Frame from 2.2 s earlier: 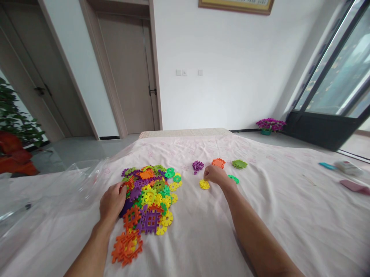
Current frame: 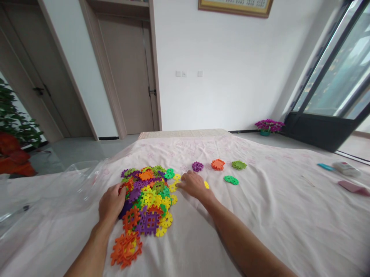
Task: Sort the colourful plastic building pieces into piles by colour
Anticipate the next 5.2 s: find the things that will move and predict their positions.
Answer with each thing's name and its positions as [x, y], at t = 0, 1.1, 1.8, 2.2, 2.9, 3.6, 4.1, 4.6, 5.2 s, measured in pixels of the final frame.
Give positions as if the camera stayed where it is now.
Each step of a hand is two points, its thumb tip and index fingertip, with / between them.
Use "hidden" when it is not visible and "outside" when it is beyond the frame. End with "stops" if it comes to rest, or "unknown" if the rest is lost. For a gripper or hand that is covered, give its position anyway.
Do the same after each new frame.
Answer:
yellow snowflake disc: [172, 188] [202, 182] [205, 185] stops
yellow snowflake disc: [177, 178] [177, 178] [177, 178] [176, 178] [197, 183] stops
green snowflake disc: [169, 174] [169, 174] [169, 174] [169, 174] [169, 174] [167, 174] [186, 169] [225, 179] [225, 179]
right hand: [177, 185]/[182, 181] [203, 182]/[201, 179] [181, 179]/[177, 171] [178, 180]/[175, 174] [193, 172]/[190, 171] [171, 178]/[168, 176] [191, 169]/[189, 163] [230, 172]/[228, 171] [226, 178]/[221, 176]

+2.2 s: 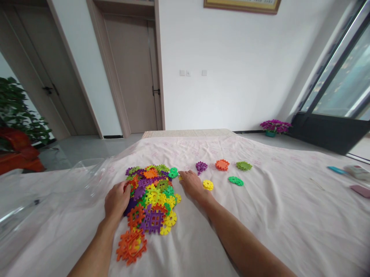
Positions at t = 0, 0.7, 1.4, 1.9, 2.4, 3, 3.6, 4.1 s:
yellow snowflake disc: [180, 178] [201, 183] stops
green snowflake disc: [173, 172] [173, 172] [171, 173] [191, 168] [231, 180] stops
purple triangle piece: hidden hidden hidden [169, 176] [169, 176] [169, 176] [169, 176] [189, 164]
right hand: [181, 180]/[178, 174] [197, 172]/[194, 171] [175, 177]/[172, 175] [195, 169]/[193, 162] [234, 172]/[233, 172] [231, 179]/[225, 177] [171, 179]/[172, 178] [195, 164]/[194, 161]

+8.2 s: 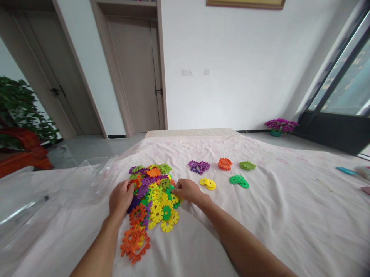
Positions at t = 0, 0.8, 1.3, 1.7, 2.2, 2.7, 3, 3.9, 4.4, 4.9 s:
green snowflake disc: [171, 191] [215, 174] [226, 177] [226, 177] [226, 177] [226, 177] [226, 177] [226, 177] hidden hidden
yellow snowflake disc: hidden [176, 200] [176, 200] [176, 200] [176, 198] [185, 188] [204, 181] stops
green snowflake disc: hidden hidden hidden hidden hidden [175, 200] [175, 200] [174, 199] [210, 173] hidden
right hand: [174, 192]/[178, 192] [219, 173]/[219, 174] [224, 172]/[223, 173] [184, 194]/[183, 192] [178, 201]/[180, 194] [186, 188]/[186, 189] [204, 178]/[203, 176] [178, 205]/[176, 196] [214, 175]/[214, 173] [205, 178]/[204, 176]

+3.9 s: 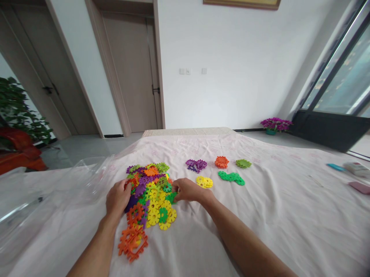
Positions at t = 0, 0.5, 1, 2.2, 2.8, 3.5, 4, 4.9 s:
green snowflake disc: [171, 197] [207, 171] hidden [222, 175] stops
olive green gear piece: [162, 182] [162, 182] [162, 182] [162, 182] [162, 182] [182, 167] [231, 158] [238, 163]
bunch of orange pieces: [133, 242] [133, 242] [133, 242] [133, 242] [133, 242] [133, 242] [133, 242] [139, 235]
left hand: [129, 182]/[129, 180] [130, 182]/[130, 180] [130, 182]/[130, 180] [129, 182]/[130, 180] [129, 182]/[129, 180] [129, 182]/[129, 180] [129, 182]/[129, 180] [144, 242]/[144, 199]
right hand: [175, 203]/[174, 195] [211, 173]/[211, 171] [202, 176]/[201, 174] [193, 177]/[192, 176] [173, 187]/[165, 176] [191, 170]/[184, 163] [235, 166]/[235, 157] [180, 185]/[171, 183]

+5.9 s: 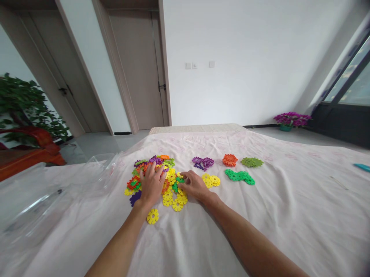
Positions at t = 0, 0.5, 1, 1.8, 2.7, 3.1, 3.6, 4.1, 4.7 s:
yellow snowflake disc: [180, 179] [182, 176] [198, 173] hidden [205, 180] hidden hidden hidden hidden
green snowflake disc: [174, 185] [174, 185] [174, 185] [184, 179] [231, 174] stops
yellow snowflake disc: hidden hidden [185, 191] [185, 191] [185, 191] [185, 191] [186, 189] [207, 181] [206, 179]
left hand: [164, 174]/[163, 167] [135, 178]/[137, 175] stops
right hand: [180, 185]/[179, 176] [184, 180]/[180, 172] [199, 167]/[195, 166] [184, 183]/[182, 179] [242, 167]/[238, 166] [200, 173]/[197, 173] [188, 193]/[187, 185] [214, 171]/[214, 174] [186, 205]/[183, 195]

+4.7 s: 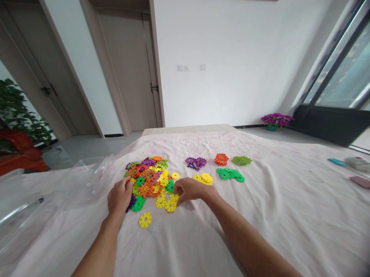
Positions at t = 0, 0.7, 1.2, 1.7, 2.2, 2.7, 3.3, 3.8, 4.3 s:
yellow snowflake disc: [175, 199] [173, 196] [199, 174] [205, 180] [211, 187] stops
green snowflake disc: [170, 186] [170, 186] [170, 186] [170, 186] [170, 186] [167, 187] [201, 168] [225, 172] [225, 172]
right hand: [179, 206]/[176, 195] [177, 201]/[174, 196] [203, 173]/[198, 175] [188, 177]/[184, 176] [172, 190]/[171, 185] [170, 191]/[169, 184] [204, 169]/[204, 169] [228, 166]/[226, 166] [178, 179]/[175, 173]

